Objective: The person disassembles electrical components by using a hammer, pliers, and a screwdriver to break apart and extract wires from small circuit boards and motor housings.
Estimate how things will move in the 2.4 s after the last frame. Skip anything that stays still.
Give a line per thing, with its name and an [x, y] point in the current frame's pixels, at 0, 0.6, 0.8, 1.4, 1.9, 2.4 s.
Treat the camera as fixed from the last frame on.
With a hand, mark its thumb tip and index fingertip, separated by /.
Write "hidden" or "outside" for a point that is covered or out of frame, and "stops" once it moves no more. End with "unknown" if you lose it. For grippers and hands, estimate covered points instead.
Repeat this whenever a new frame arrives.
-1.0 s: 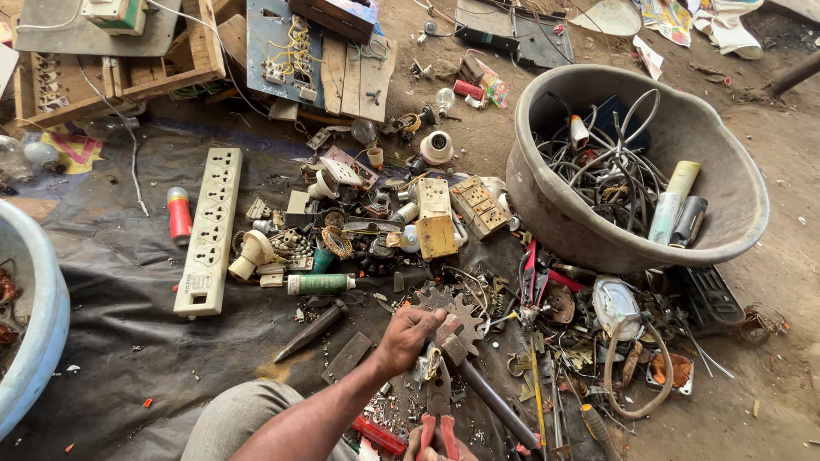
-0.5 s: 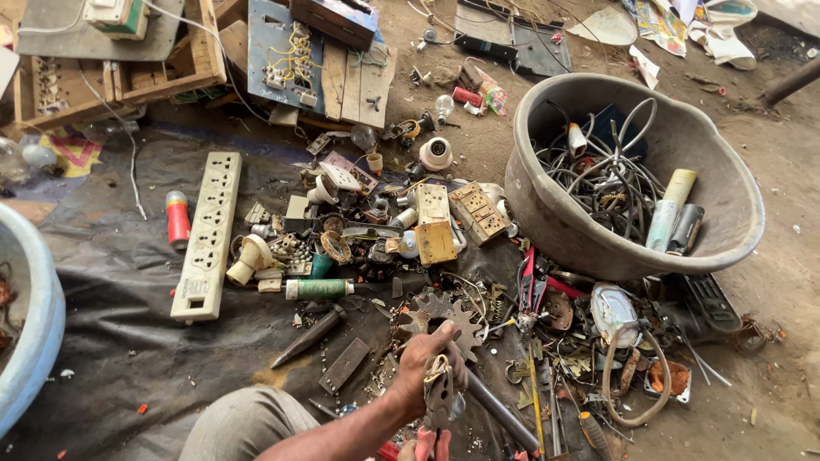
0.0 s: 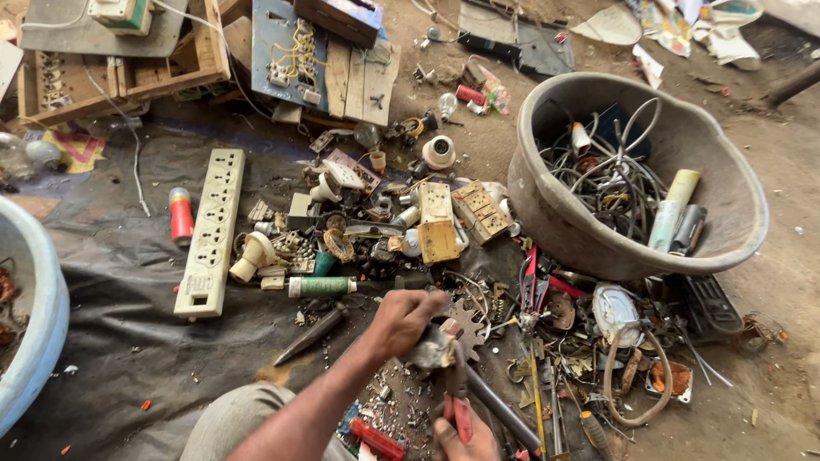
red-handled pliers: [457, 392] [472, 388] [479, 384] [478, 378] [596, 254] [505, 357]
small dark casing with white lettering: [432, 347] [439, 348] [436, 338] [415, 296] [415, 297] [430, 313]
left hand: [443, 295]/[438, 318] [446, 317]/[453, 350] [445, 315]/[453, 335] [418, 286]/[425, 298] [420, 288]/[423, 300] [436, 316]/[440, 311]
right hand: [440, 425]/[445, 412] [448, 422]/[446, 407] [455, 415]/[453, 400] [461, 403]/[454, 391] [574, 273]/[567, 259] [497, 422]/[488, 362]

